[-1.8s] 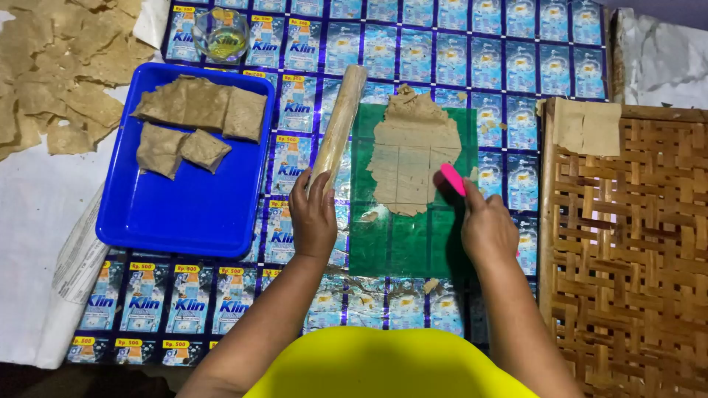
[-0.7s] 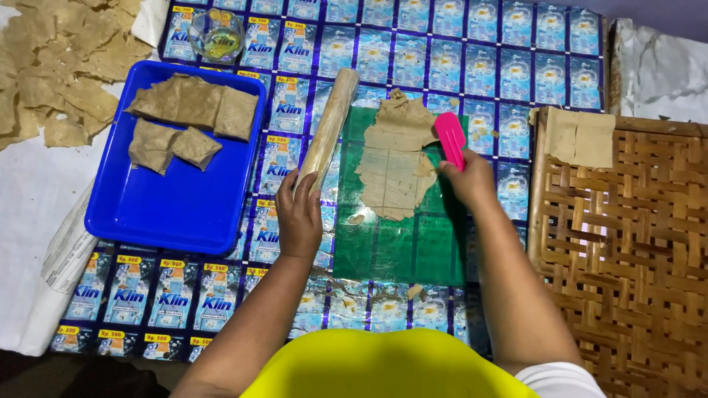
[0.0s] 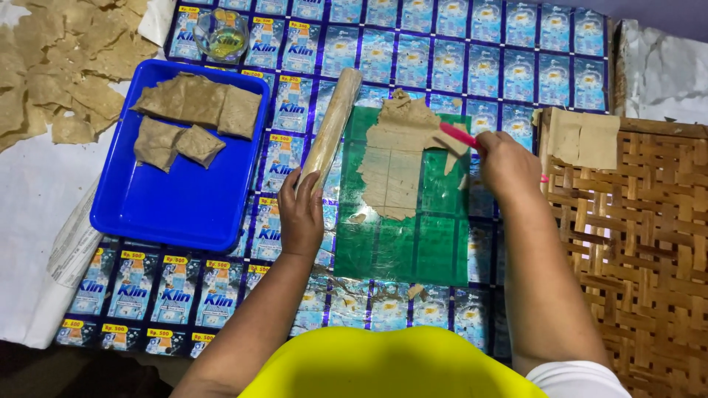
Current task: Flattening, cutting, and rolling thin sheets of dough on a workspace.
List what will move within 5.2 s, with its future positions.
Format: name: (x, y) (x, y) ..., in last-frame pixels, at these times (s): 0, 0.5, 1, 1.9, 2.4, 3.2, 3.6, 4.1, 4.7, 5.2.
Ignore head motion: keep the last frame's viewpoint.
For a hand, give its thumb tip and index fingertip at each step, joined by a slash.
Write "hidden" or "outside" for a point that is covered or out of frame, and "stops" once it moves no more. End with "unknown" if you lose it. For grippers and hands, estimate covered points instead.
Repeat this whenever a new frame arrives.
pink plastic spatula: (487, 149) (459, 139) (451, 149) (453, 150) (442, 181) (464, 202) (477, 216) stops
wooden rolling pin: (331, 132) (331, 129) (331, 129) (331, 128) (344, 143) stops
cut dough rectangle: (403, 180) (403, 180) (403, 180) (403, 180) (403, 180) (384, 202) (409, 238) (568, 279) (697, 118) (684, 144)
left hand: (319, 192)/(317, 174) (320, 190)/(316, 173) (319, 189)/(317, 171) (320, 189)/(316, 171) (367, 166)/(374, 159) (346, 174)/(380, 186) (387, 185)/(405, 214) (443, 235)/(445, 220) (423, 239)/(418, 214) (426, 237)/(422, 214)
right hand: (482, 148)/(478, 144) (451, 139)/(452, 134) (443, 152)/(449, 151) (443, 148)/(456, 148) (434, 174)/(443, 173) (454, 217)/(460, 199) (463, 225)/(426, 232) (606, 276)/(579, 261) outside (698, 156)/(698, 149)

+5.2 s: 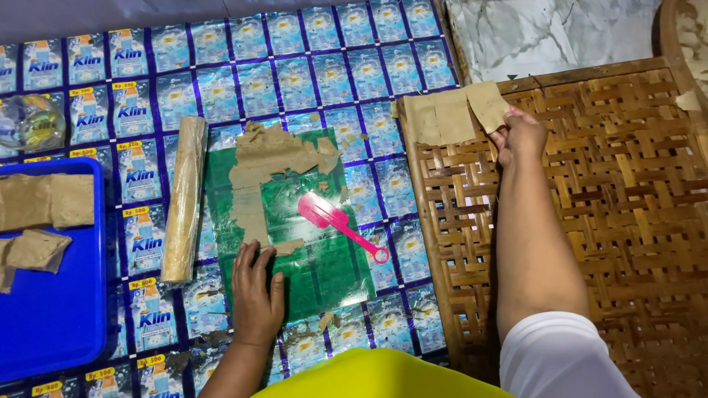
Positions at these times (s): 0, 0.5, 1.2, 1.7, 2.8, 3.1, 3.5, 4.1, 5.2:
pink plastic spatula: (342, 227) (342, 227) (342, 227) (342, 227) (310, 215) (306, 210) (350, 198) (285, 193) (290, 166)
thin ragged dough sheet: (269, 164) (269, 164) (269, 164) (269, 164) (279, 166) (276, 160) (276, 155) (262, 155) (247, 149)
left hand: (279, 271)/(270, 249) (278, 272)/(271, 250) (279, 271)/(270, 250) (277, 273)/(268, 251) (261, 273)/(253, 263) (251, 227)/(252, 223) (229, 172)/(215, 151) (247, 178)/(224, 166) (256, 160)/(231, 138)
right hand: (507, 113)/(506, 106) (508, 115)/(504, 111) (503, 120)/(502, 111) (508, 128)/(514, 119) (293, 225)/(282, 214) (300, 212)/(301, 212) (344, 199)/(344, 195) (293, 206)/(290, 178) (294, 184)/(292, 160)

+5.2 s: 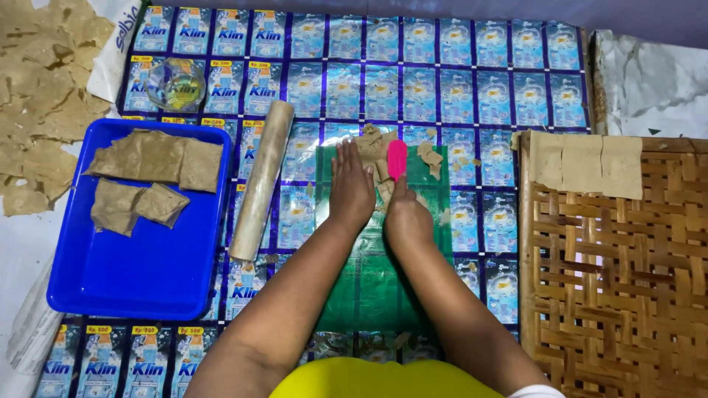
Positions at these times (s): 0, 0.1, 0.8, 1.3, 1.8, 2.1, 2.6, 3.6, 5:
pink plastic spatula: (398, 180) (398, 179) (461, 186) (461, 186) (461, 186) (484, 182) (486, 188) stops
wooden rolling pin: (262, 181) (262, 181) (262, 181) (262, 181) (262, 181) (265, 173) (380, 176) (374, 196) (372, 186)
thin ragged dough sheet: (376, 160) (374, 161) (381, 180) (380, 183) (375, 178) (368, 188) stops
left hand: (370, 169)/(351, 142) (365, 166)/(348, 139) (365, 188)/(366, 172) (379, 204)/(384, 161) (364, 194)/(356, 146) (274, 204)/(237, 173) (359, 200)/(361, 165) (343, 189)/(335, 158) (343, 169)/(332, 146)
right hand: (398, 198)/(401, 175) (405, 193)/(407, 169) (402, 181)/(396, 153) (383, 203)/(386, 171) (396, 206)/(391, 176) (463, 195)/(467, 175) (403, 152)/(412, 157) (407, 185)/(418, 154) (398, 172)/(419, 143)

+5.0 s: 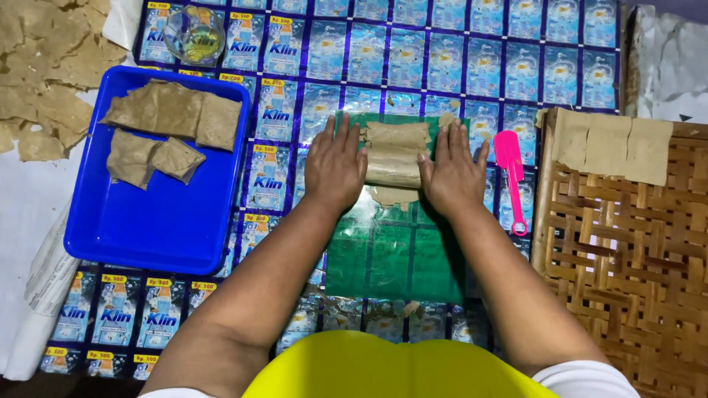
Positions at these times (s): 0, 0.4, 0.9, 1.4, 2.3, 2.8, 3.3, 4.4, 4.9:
wooden rolling pin: (394, 169) (393, 155) (389, 189) (393, 212) (389, 212) (390, 162) (387, 166) (390, 222) (387, 218)
left hand: (364, 149)/(355, 124) (358, 119)/(355, 81) (361, 183)/(357, 154) (359, 224)/(353, 190) (361, 221)/(348, 185) (364, 120)/(351, 84) (356, 141)/(353, 105) (349, 229)/(353, 199) (363, 197)/(350, 172)
right hand: (421, 157)/(446, 128) (417, 119)/(442, 85) (419, 184)/(446, 154) (415, 233)/(444, 197) (408, 226)/(441, 188) (414, 126)/(439, 91) (410, 142)/(428, 110) (437, 240)/(427, 209) (413, 200)/(431, 171)

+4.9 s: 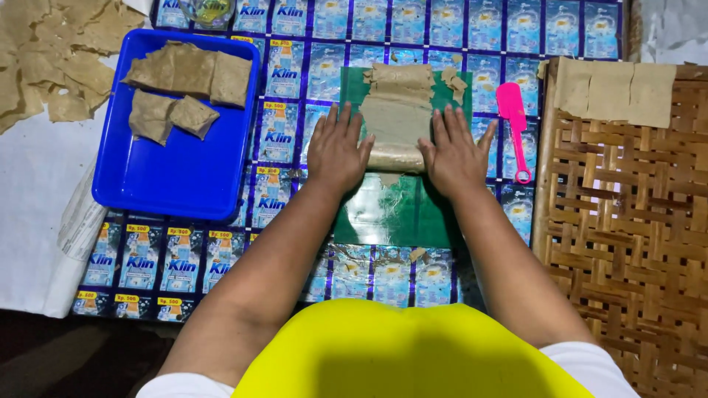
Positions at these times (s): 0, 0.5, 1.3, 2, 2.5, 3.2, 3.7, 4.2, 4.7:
pink plastic spatula: (517, 129) (517, 129) (517, 129) (517, 129) (509, 133) (502, 133) (478, 124) (441, 120) (420, 121)
wooden rolling pin: (395, 158) (388, 195) (403, 109) (398, 135) (401, 177) (303, 123) stops
left hand: (371, 136)/(357, 112) (334, 200)/(353, 176) (375, 72)/(365, 36) (373, 127)/(366, 92) (365, 191)/(362, 163) (319, 184)/(296, 153) stops
right hand: (421, 139)/(439, 110) (429, 210)/(427, 173) (432, 77)/(446, 45) (424, 129)/(442, 91) (509, 127)/(514, 112) (488, 136)/(488, 130) (463, 127)/(463, 123) (421, 125)/(424, 120) (397, 127)/(402, 122)

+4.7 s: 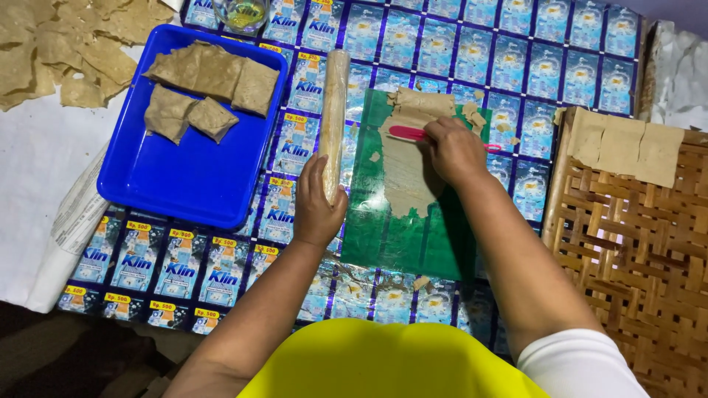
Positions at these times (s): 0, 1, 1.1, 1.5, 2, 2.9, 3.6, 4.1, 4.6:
pink plastic spatula: (440, 138) (469, 205) (460, 204) (422, 201) (523, 162) (488, 143) (435, 238) (433, 221) (440, 183)
right hand: (422, 142)/(427, 137) (454, 208)/(454, 204) (448, 207)/(448, 202) (406, 203)/(409, 199) (496, 160)/(494, 149) (480, 135)/(487, 137) (431, 224)/(443, 222) (431, 207)/(445, 205) (440, 170)/(454, 167)

